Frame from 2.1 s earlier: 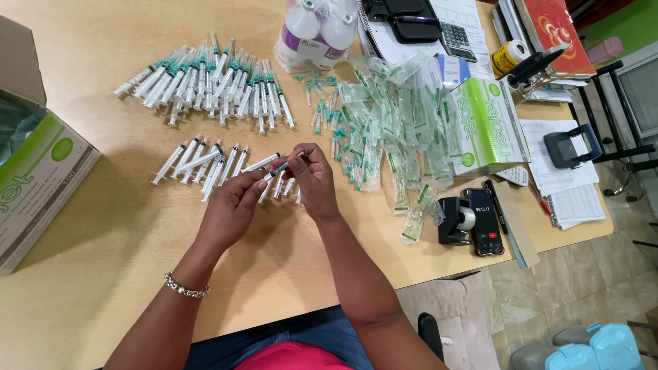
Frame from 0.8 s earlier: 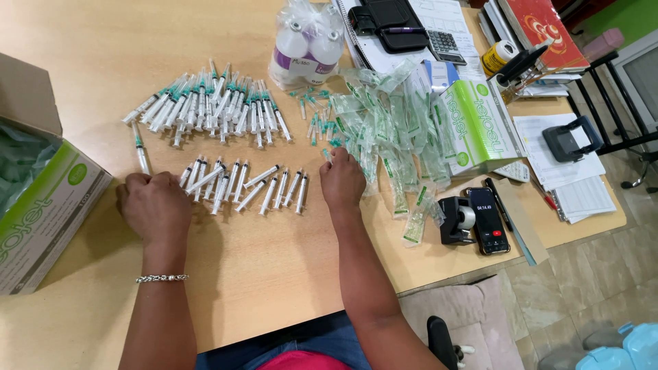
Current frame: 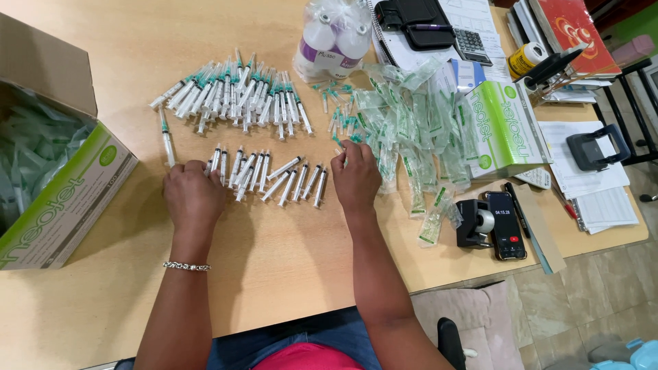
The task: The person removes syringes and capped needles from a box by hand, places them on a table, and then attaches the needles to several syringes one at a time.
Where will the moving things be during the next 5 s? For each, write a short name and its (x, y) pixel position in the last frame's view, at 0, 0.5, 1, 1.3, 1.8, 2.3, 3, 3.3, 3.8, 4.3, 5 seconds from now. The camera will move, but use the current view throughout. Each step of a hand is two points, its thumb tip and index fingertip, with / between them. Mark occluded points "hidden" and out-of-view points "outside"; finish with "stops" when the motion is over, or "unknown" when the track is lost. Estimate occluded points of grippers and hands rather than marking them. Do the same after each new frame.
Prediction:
clear plastic syringe: (200, 160) (198, 158) (282, 173) (282, 172) (275, 173) (277, 170) (276, 181) (271, 178) (166, 138) (178, 150) (178, 150)
capped needle with green hub: (339, 144) (309, 156) (302, 167) (301, 167) (298, 166) (306, 163) (298, 171) (295, 167) (168, 123) (174, 129) (174, 129)
clear plastic syringe: (208, 162) (208, 162) (208, 162) (208, 162) (208, 162) (208, 162) (208, 162) (208, 162) (208, 162) (201, 159) (281, 174)
capped needle with green hub: hidden hidden hidden hidden hidden hidden hidden hidden (341, 152) (338, 158) (309, 161)
left hand: (213, 174)/(202, 171) (205, 163)/(199, 158) (279, 180)/(284, 169) (279, 181)/(285, 170) (279, 182)/(282, 175) (281, 184)/(285, 171) (286, 189)/(295, 190) (285, 185)/(287, 183) (168, 172)/(174, 154) (200, 174)/(193, 171) (276, 180)/(280, 176)
right hand: (343, 157)/(344, 144) (310, 159)/(311, 151) (308, 161)/(305, 161) (307, 162)/(306, 162) (305, 161)/(304, 164) (311, 157)/(311, 161) (296, 174)/(294, 171) (290, 168)/(288, 174) (344, 158)/(344, 147) (341, 165)/(343, 154) (315, 157)/(319, 155)

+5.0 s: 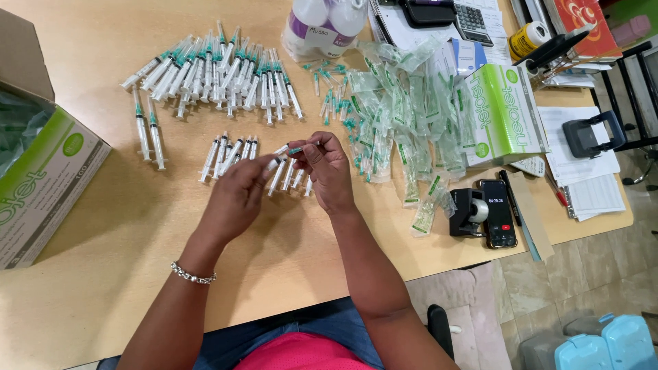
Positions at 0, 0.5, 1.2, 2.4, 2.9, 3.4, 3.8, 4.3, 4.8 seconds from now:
clear plastic syringe: (269, 166) (272, 171) (280, 182) (161, 146) stops
capped needle with green hub: (300, 149) (299, 156) (302, 162) (158, 115) stops
clear plastic syringe: (210, 158) (210, 158) (210, 158) (213, 154) (214, 156) (224, 148) (272, 170) (274, 170) (279, 172)
capped needle with green hub: hidden hidden hidden hidden (339, 139) (321, 145) (300, 157) stops
left hand: (265, 170)/(270, 165) (272, 176)/(269, 185) (282, 181)/(293, 184) (222, 163)/(205, 157) (211, 166)/(203, 166) (224, 159)/(221, 150) (267, 178)/(277, 164) (269, 181)/(278, 179) (278, 178)/(278, 172)
right hand: (307, 145)/(311, 142) (305, 147)/(309, 146) (302, 163)/(302, 156) (345, 153)/(347, 146) (340, 142)/(338, 129) (329, 137)/(330, 133) (313, 146)/(314, 145) (304, 150)/(308, 149) (293, 153)/(296, 151)

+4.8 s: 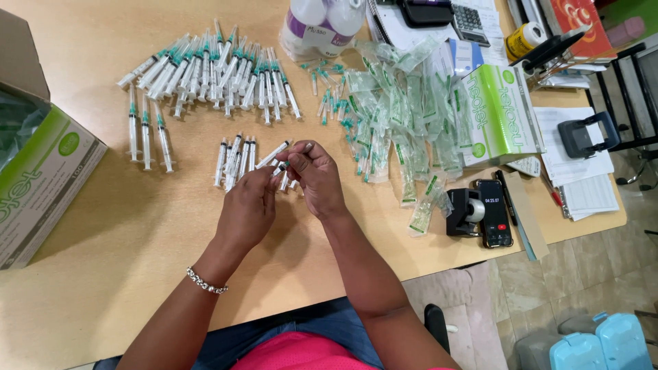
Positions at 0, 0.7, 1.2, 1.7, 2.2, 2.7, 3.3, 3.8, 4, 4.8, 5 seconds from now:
clear plastic syringe: (278, 172) (180, 142) (198, 155) stops
capped needle with green hub: (299, 153) (193, 122) (201, 123) stops
clear plastic syringe: (220, 163) (220, 163) (215, 151) (271, 168) (276, 169) (280, 172) (194, 144) (170, 150) stops
capped needle with green hub: hidden hidden (326, 142) (305, 146) (299, 156) (299, 155) (199, 122) (187, 123) stops
clear plastic syringe: hidden hidden hidden (239, 154) (239, 154) (239, 154) (239, 154) (239, 154) (244, 155) (277, 161) (277, 160)
capped needle with green hub: hidden hidden hidden hidden hidden hidden hidden (341, 134) (339, 132) (312, 144) (312, 145)
left hand: (276, 178)/(276, 172) (205, 157)/(195, 143) (214, 163)/(208, 157) (261, 171)/(271, 170) (267, 176)/(277, 162) (279, 177)/(283, 169) (207, 163)/(210, 149) (252, 167)/(230, 161) (248, 169)/(233, 163) (252, 164)/(262, 165) (254, 164)/(263, 166)
right hand: (291, 153)/(294, 150) (345, 151)/(347, 141) (326, 147)/(322, 138) (311, 145)/(302, 142) (300, 149)/(291, 153) (293, 154)/(286, 157) (349, 143)/(347, 132) (341, 145)/(342, 137) (338, 138)/(339, 134) (317, 139)/(314, 138) (317, 139)/(314, 139)

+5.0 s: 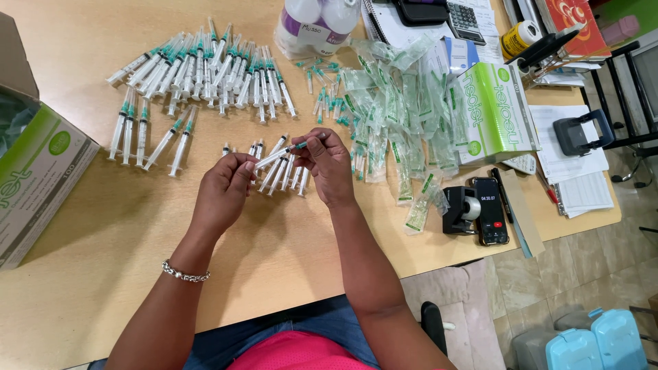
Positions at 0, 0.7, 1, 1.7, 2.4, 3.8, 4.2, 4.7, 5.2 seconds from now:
clear plastic syringe: (270, 158) (271, 159) (276, 168) (275, 167) (146, 134) (151, 150) stops
capped needle with green hub: (306, 143) (304, 144) (304, 150) (302, 148) (148, 115) (157, 117) stops
clear plastic syringe: (225, 151) (225, 151) (225, 151) (225, 151) (225, 151) (271, 170) (269, 170) (285, 180) (258, 159)
capped needle with green hub: hidden hidden hidden hidden hidden (301, 147) (299, 149) (306, 154) (278, 134)
left hand: (248, 163)/(258, 164) (250, 163)/(259, 163) (268, 172)/(277, 183) (271, 173)/(269, 172) (150, 153)/(146, 136) (261, 175)/(270, 182) (260, 176)/(268, 187) (277, 181)/(282, 202) (259, 174)/(249, 182)
right hand: (311, 138)/(309, 137) (307, 139)/(308, 139) (304, 145)/(306, 137) (303, 141)/(302, 137) (319, 135)/(320, 133) (303, 144)/(303, 141) (300, 146)/(302, 143) (304, 155)/(308, 141) (302, 141)/(302, 132)

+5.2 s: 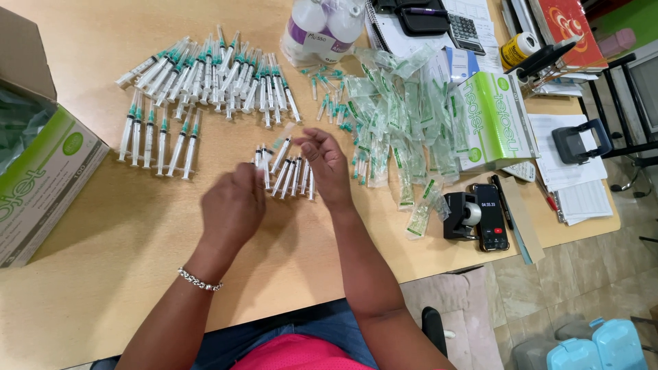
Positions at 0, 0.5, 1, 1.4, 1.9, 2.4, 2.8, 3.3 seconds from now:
clear plastic syringe: (264, 160) (199, 151) (206, 166) stops
capped needle with green hub: (282, 137) (205, 131) (213, 135) stops
clear plastic syringe: (244, 173) (244, 173) (244, 173) (241, 174) (253, 162) (280, 170) (279, 171) (281, 176)
capped needle with green hub: hidden hidden (306, 127) (313, 134) (308, 143) (301, 157) stops
left hand: (263, 176)/(252, 183) (209, 167)/(192, 156) (249, 190)/(233, 188) (240, 192)/(227, 191) (246, 170)/(254, 176) (262, 174)/(276, 180) (263, 178)/(273, 187) (273, 180)/(283, 193)
right hand: (305, 144)/(305, 135) (312, 134)/(311, 122) (314, 138)/(317, 138) (320, 143)/(323, 136) (317, 144)/(320, 139) (316, 144)/(309, 149) (309, 148)/(302, 151) (298, 155)/(301, 154)

